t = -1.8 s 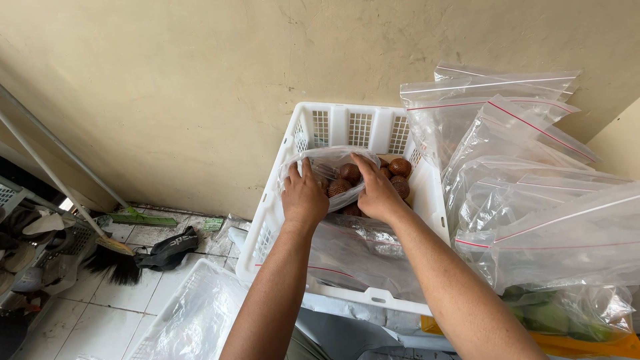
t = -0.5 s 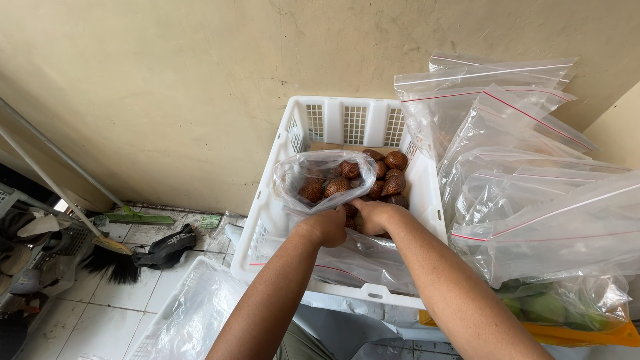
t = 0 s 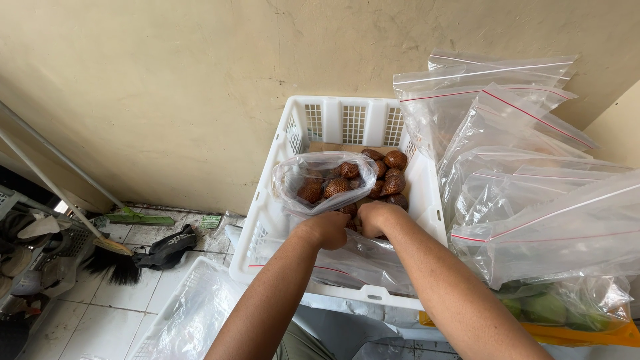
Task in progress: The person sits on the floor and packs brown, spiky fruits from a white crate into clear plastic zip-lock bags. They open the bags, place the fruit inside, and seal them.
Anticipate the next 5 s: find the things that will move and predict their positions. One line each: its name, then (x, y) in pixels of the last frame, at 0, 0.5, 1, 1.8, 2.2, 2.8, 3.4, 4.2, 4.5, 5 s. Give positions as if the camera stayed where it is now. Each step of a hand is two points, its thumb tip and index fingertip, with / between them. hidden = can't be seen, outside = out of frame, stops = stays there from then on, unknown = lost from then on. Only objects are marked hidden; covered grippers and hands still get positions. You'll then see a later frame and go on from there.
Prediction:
clear zip-lock bag with brown fruits: (325, 182) (325, 182) (325, 182) (323, 178) (328, 177) (334, 183) (341, 182) (340, 179) (339, 176) (340, 173)
handful of brown scaly fruits: (392, 186) (392, 182) (382, 183) (341, 179) (343, 176) (345, 177) hidden hidden hidden hidden
left hand: (339, 236)/(348, 223) (354, 209)/(362, 200) (354, 213)/(360, 200) (331, 178)/(327, 183) (314, 178)/(314, 176) (308, 191)/(291, 182) (310, 187)/(300, 180) (292, 175)/(294, 180) (303, 164)/(307, 160) (271, 161)/(274, 151)
right hand: (366, 234)/(362, 228) (385, 197)/(390, 171) (371, 202)/(385, 187) (339, 168)/(347, 181) (354, 175)/(355, 170) (366, 173)/(372, 173) (373, 182)/(375, 165) (383, 165)/(380, 160) (377, 148)/(373, 150) (406, 151)/(408, 142)

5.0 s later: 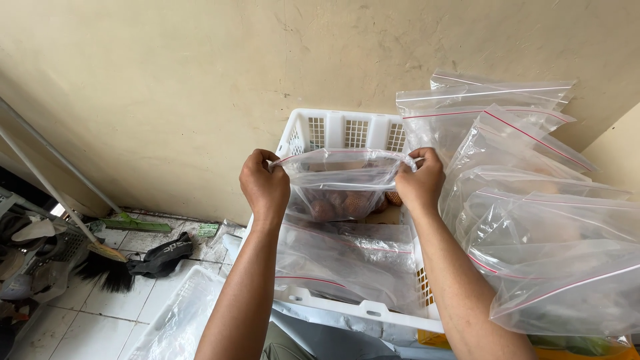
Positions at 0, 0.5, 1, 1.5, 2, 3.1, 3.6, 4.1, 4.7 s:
clear zip-lock bag with brown fruits: (340, 186) (331, 193) (333, 198) (336, 189) (335, 199) (344, 193) (335, 192) (342, 192) (342, 193)
left hand: (273, 172)/(276, 163) (289, 175)/(295, 172) (266, 178)/(260, 177) (293, 171)/(300, 172) (263, 178)/(263, 179) (292, 190)/(293, 166) (278, 180)/(277, 179) (289, 183)/(287, 177) (278, 180)/(277, 174)
right hand: (406, 167)/(409, 158) (364, 193)/(370, 190) (395, 179)/(393, 173) (369, 184)/(376, 183) (403, 186)/(400, 188) (402, 173)/(405, 179) (373, 181)/(374, 173) (384, 188)/(400, 171) (414, 177)/(414, 175)

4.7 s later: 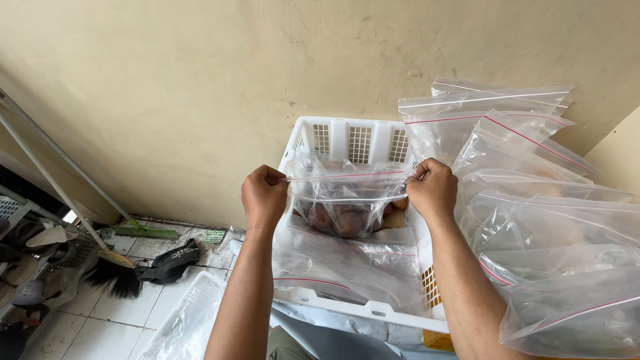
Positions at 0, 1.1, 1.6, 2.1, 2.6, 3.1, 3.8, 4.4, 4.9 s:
left hand: (283, 184)/(283, 179) (309, 186)/(300, 179) (278, 168)/(276, 167) (271, 173)/(271, 163) (267, 178)/(270, 166) (290, 181)/(293, 174) (321, 182)/(316, 183) (333, 191)/(329, 194) (337, 193)/(331, 192)
right hand: (417, 181)/(416, 178) (414, 174)/(417, 173) (413, 175)/(415, 174) (416, 178)/(415, 175) (417, 178)/(413, 172) (391, 192)/(385, 156) (356, 193)/(350, 193) (349, 200)/(345, 199) (345, 195)/(344, 197)

